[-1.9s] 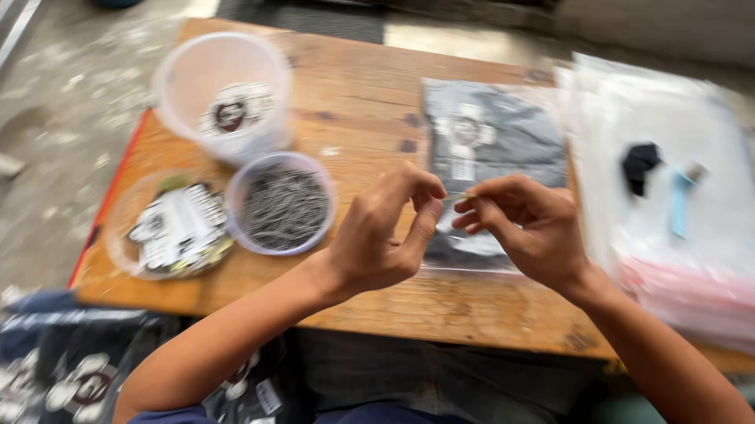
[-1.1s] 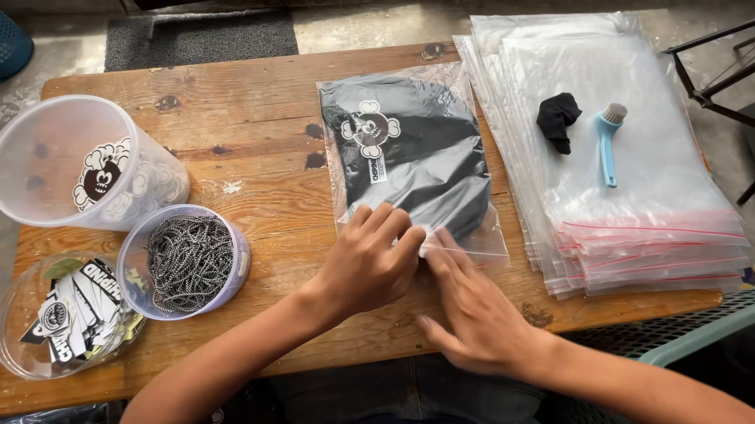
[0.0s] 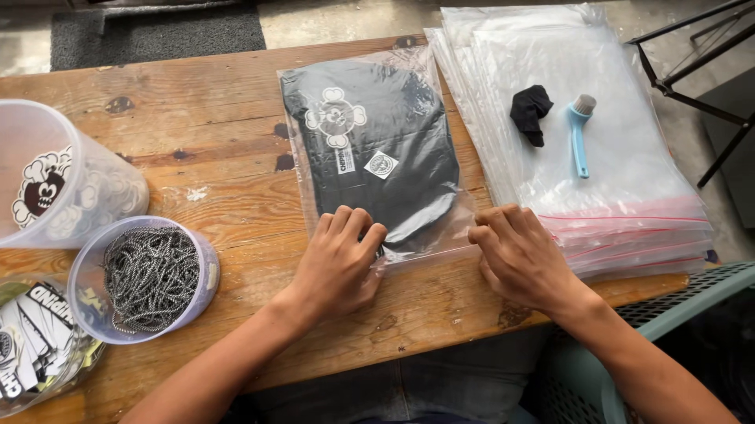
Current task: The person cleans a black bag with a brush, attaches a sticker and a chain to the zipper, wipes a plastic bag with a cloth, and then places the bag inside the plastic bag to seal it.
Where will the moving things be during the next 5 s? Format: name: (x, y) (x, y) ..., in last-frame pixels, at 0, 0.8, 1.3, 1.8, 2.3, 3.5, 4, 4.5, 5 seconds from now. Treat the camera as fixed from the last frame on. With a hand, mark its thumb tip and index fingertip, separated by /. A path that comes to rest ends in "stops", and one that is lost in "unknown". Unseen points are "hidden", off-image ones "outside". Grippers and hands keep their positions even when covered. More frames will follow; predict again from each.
right hand: (488, 253)/(478, 239) (491, 235)/(494, 250) (491, 236)/(490, 245) (480, 241)/(483, 247) (479, 241)/(483, 245) (465, 245)/(467, 246) (466, 243)/(463, 244) (458, 242)/(457, 247) (453, 241)/(454, 248)

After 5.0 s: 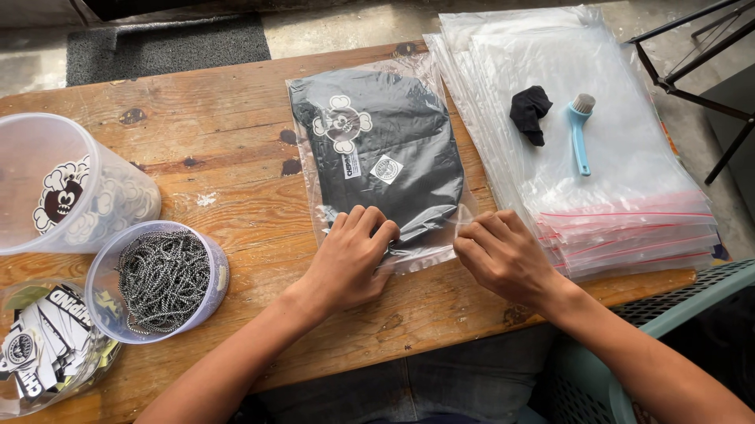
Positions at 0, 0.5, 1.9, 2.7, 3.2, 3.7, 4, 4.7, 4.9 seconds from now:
right hand: (456, 239)/(457, 246) (452, 243)/(451, 248) (438, 245)/(435, 251) (439, 248)/(435, 249) (434, 247)/(435, 249) (429, 248)/(431, 249) (428, 250)/(431, 251) (422, 253)/(423, 250) (419, 253)/(421, 251)

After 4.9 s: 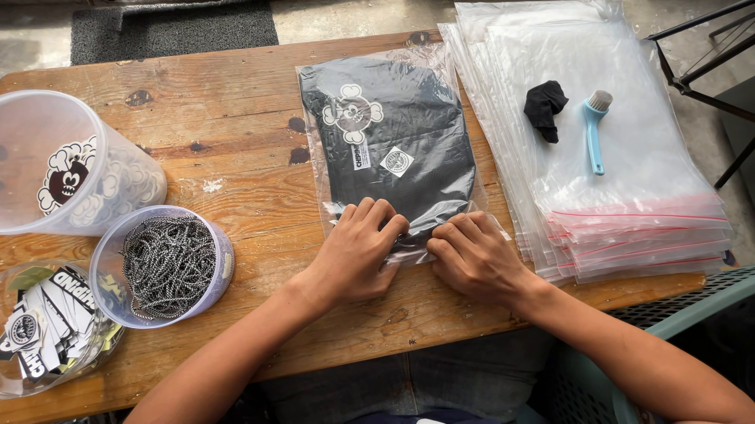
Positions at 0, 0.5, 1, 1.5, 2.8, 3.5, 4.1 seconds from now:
left hand: (393, 262)/(400, 235) (393, 261)/(402, 234) (394, 260)/(401, 235) (388, 264)/(398, 236) (379, 270)/(397, 236) stops
right hand: (428, 247)/(431, 245) (432, 243)/(428, 246) (422, 248)/(424, 246) (419, 248)/(417, 246) (407, 251)/(411, 249) (402, 254)/(405, 256) (403, 254)/(406, 257)

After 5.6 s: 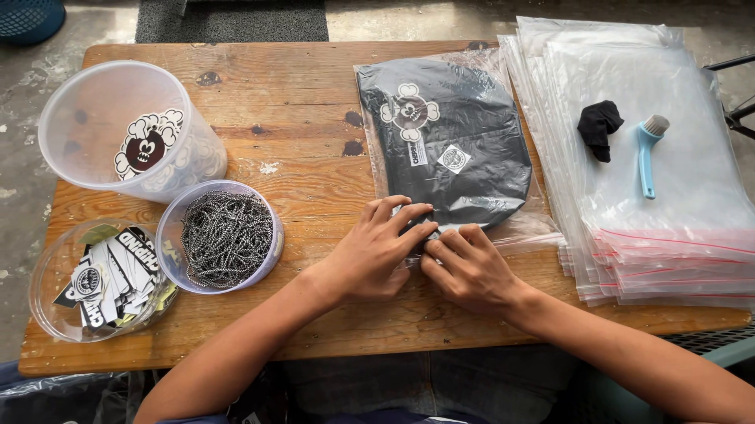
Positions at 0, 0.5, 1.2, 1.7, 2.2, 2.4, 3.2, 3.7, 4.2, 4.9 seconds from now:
clear zip plastic bag containing a black fabric bag: (448, 150) (448, 150) (448, 151) (447, 150) (446, 151) (447, 151) (447, 150) (448, 150) (435, 179) (436, 197)
small white square sticker with round logo: (454, 158) (454, 158) (454, 158) (454, 158) (454, 158) (454, 158) (454, 158) (454, 158) (431, 189) (430, 199)
left hand: (394, 267)/(436, 224) (394, 271)/(435, 225) (391, 273)/(434, 226) (391, 272)/(435, 225) (393, 273)/(438, 221) (394, 273)/(439, 220) (393, 251)/(438, 227) (392, 250)/(437, 227) (411, 235)/(412, 220) (405, 251)/(421, 237)
right hand: (429, 260)/(424, 258) (419, 260)/(423, 252) (426, 260)/(428, 252) (419, 259)/(425, 250) (412, 259)/(419, 250) (410, 261)/(415, 252) (406, 260)/(413, 251) (409, 260)/(413, 253) (408, 277)/(410, 289) (491, 131)/(501, 134)

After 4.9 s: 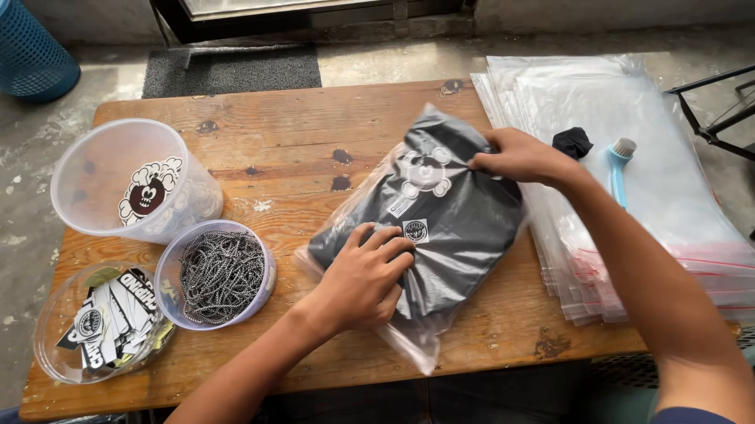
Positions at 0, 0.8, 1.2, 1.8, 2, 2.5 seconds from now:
clear zip plastic bag containing a black fabric bag: (419, 230) (461, 245) (421, 243) (417, 244) stops
left hand: (391, 283)/(405, 269) (452, 279)/(466, 238) (387, 261)/(407, 255) (412, 233)/(420, 183) (411, 237)/(417, 186) (409, 241)/(414, 190)
right hand: (467, 165)/(478, 167) (529, 198)/(488, 200) (442, 240)/(434, 215) (400, 277)/(438, 206) (398, 283)/(434, 208) (398, 281)/(430, 209)

